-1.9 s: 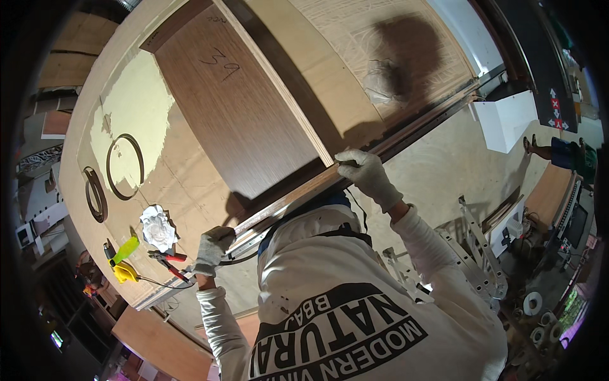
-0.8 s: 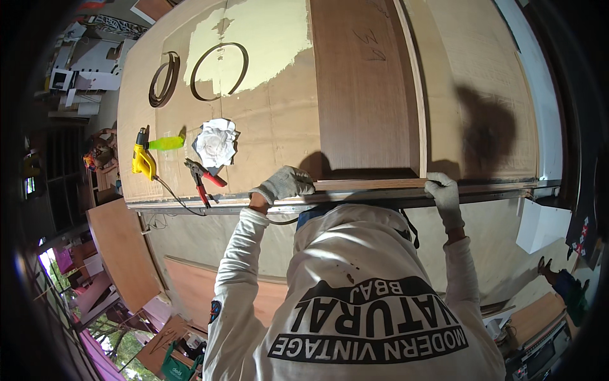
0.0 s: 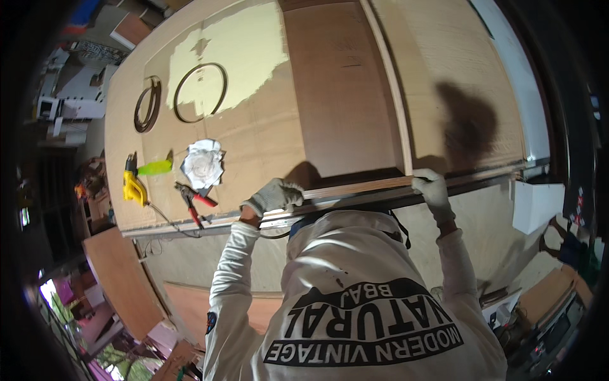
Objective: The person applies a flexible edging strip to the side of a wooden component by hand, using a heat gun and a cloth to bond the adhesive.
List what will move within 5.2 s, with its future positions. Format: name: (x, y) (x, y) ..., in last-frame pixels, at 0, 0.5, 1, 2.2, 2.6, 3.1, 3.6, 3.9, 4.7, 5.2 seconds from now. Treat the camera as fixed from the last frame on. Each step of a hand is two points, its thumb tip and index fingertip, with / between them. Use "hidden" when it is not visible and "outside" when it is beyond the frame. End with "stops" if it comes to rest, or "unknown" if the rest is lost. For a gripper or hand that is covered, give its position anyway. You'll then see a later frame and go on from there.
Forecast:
left hand: (298, 201)/(302, 199) (284, 213)/(287, 210) (284, 211)/(286, 209) (296, 206)/(299, 203) (298, 199)/(300, 202) (286, 200)/(289, 200) (285, 198)/(288, 202) (289, 200)/(291, 201) (290, 199)/(294, 199) (286, 202)/(290, 200)

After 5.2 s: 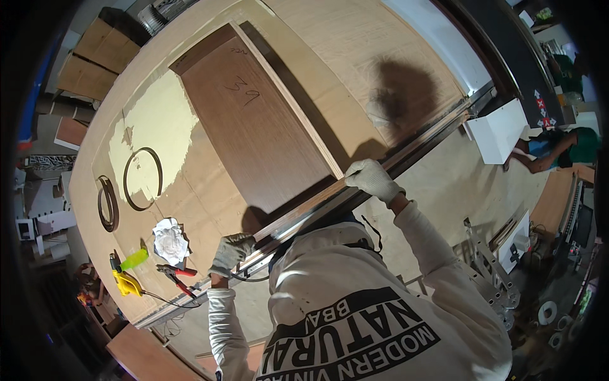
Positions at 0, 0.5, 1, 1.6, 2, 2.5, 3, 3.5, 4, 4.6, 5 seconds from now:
right hand: (349, 182)/(348, 179) (351, 184)/(348, 180) (335, 202)/(333, 183) (332, 196)/(347, 185) (338, 192)/(345, 183) (338, 192)/(345, 183) (337, 190)/(342, 183) (339, 187)/(342, 181) (343, 182)/(344, 178) (343, 181)/(343, 178) (352, 177)/(350, 174)

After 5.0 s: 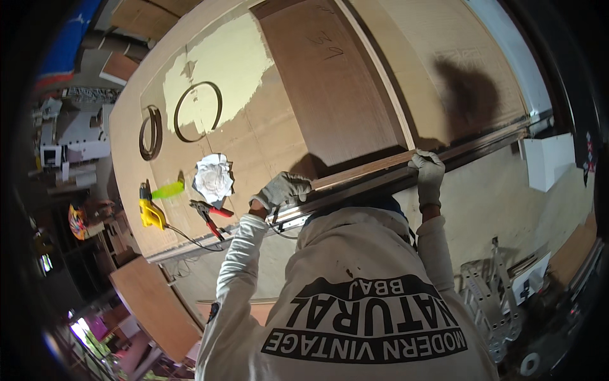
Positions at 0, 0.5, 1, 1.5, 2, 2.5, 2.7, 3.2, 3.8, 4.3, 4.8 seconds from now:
brown wood-grain edging strip: (357, 172) (358, 171) (360, 169) (309, 198) (212, 300) (182, 278) (169, 262) (180, 220) (176, 201) (175, 198) (176, 195)
red-handled snips: (208, 213) (208, 213) (208, 213) (208, 213) (208, 213) (206, 208) (216, 219) (222, 186) (247, 164) (210, 205) (199, 215)
left hand: (305, 189)/(309, 190) (310, 189)/(310, 192) (314, 186)/(310, 190) (300, 214)/(301, 216) (218, 305)/(222, 305) (186, 287)/(190, 286) (176, 274)/(179, 272) (184, 235)/(188, 236) (179, 220)/(183, 219) (176, 210)/(183, 211) (177, 208)/(184, 208)
right hand: (417, 153)/(416, 150) (415, 152)/(415, 148) (416, 151)/(417, 148) (405, 147)/(400, 141) (240, 211)/(236, 198) (219, 225)/(206, 202) (216, 219)/(217, 211) (238, 183)/(238, 176) (267, 178)/(260, 146) (225, 216)/(228, 209) (216, 232)/(219, 223)

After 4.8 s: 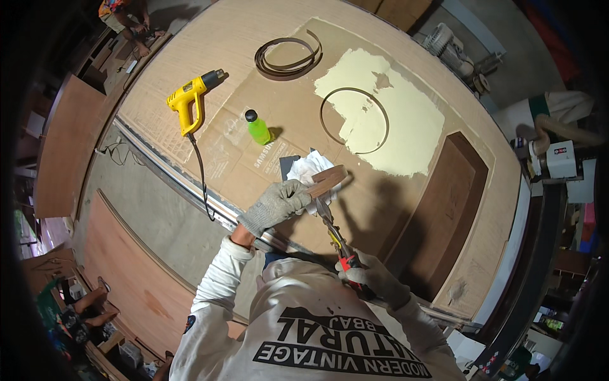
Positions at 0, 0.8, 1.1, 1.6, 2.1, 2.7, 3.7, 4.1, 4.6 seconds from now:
brown wood-grain edging strip: (324, 187) (323, 195) (323, 196) (321, 202) (320, 204) (318, 206) (318, 211) (316, 214) (317, 216)
red-handled snips: (338, 240) (335, 243) (336, 244) (334, 248) (334, 249) (331, 251) (336, 257) stops
left hand: (312, 198)/(309, 202) (312, 207)/(306, 212) (311, 212)/(314, 195) (315, 218)/(318, 209) (316, 220)/(320, 218) (309, 228)/(311, 213) (304, 226)/(309, 225) (297, 230)/(309, 217) (292, 235)/(311, 220)
right hand: (349, 277)/(341, 262) (342, 276)/(343, 271) (343, 277)/(344, 270) (343, 281)/(344, 276) (345, 283)/(345, 278) (344, 287)/(344, 278) (351, 290)/(348, 277) (350, 292)/(348, 284) (352, 294)/(346, 283)

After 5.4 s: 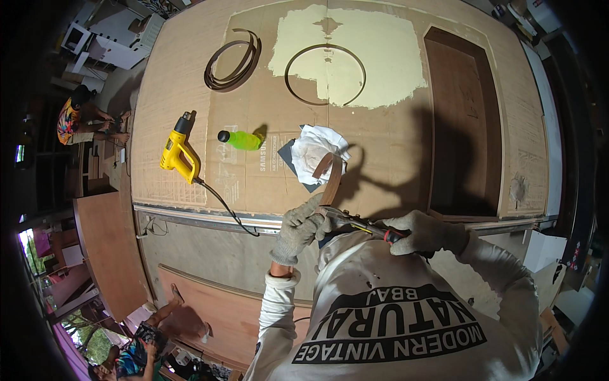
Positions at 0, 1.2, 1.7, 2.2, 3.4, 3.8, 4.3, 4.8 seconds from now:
brown wood-grain edging strip: (331, 189) (338, 188) (337, 188) (338, 160) (285, 214) (284, 210) (309, 245) (307, 275)
red-handled snips: (364, 226) (363, 225) (364, 225) (382, 201) (392, 160) (396, 156) stops
short brown edging piece: hidden hidden hidden hidden (362, 149) (340, 166) (311, 221) (390, 93)
left hand: (319, 216)/(326, 196) (320, 225)/(329, 194) (324, 216)/(330, 193) (318, 199)/(324, 182) (288, 218)/(287, 195) (291, 218)/(287, 187) (317, 262)/(290, 213) (315, 293)/(307, 247)
right hand: (395, 252)/(378, 230) (393, 252)/(386, 240) (391, 250)/(391, 242) (402, 227)/(396, 221) (375, 169)/(362, 156) (349, 182)/(340, 186) (322, 246)/(319, 183) (387, 139)/(381, 86)

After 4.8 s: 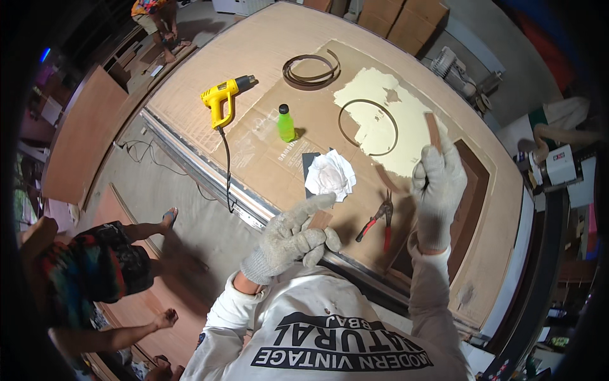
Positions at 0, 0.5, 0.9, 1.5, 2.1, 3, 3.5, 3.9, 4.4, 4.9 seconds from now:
brown wood-grain edging strip: (320, 221) (315, 180) (328, 169) (327, 169) (336, 172) (320, 174) (351, 211) (349, 215) (342, 216) (346, 222)
short brown edging piece: (434, 136) (374, 178) (334, 201) (328, 208) (330, 218) hidden hidden hidden hidden hidden
left hand: (322, 235)/(330, 201) (316, 188)/(327, 172) (323, 177)/(337, 164) (323, 179)/(333, 156) (330, 177)/(346, 156) (328, 180)/(337, 183) (346, 222)/(360, 230) (338, 228)/(355, 226) (340, 231)/(345, 230) (338, 236)/(355, 230)
right hand: (428, 149)/(434, 129) (379, 198)/(367, 186) (336, 198)/(325, 203) (332, 219)/(322, 229) (335, 215)/(333, 232) (345, 195)/(337, 186) (365, 209)/(346, 183) (359, 220)/(348, 192) (358, 224)/(335, 199) (358, 217)/(341, 211)

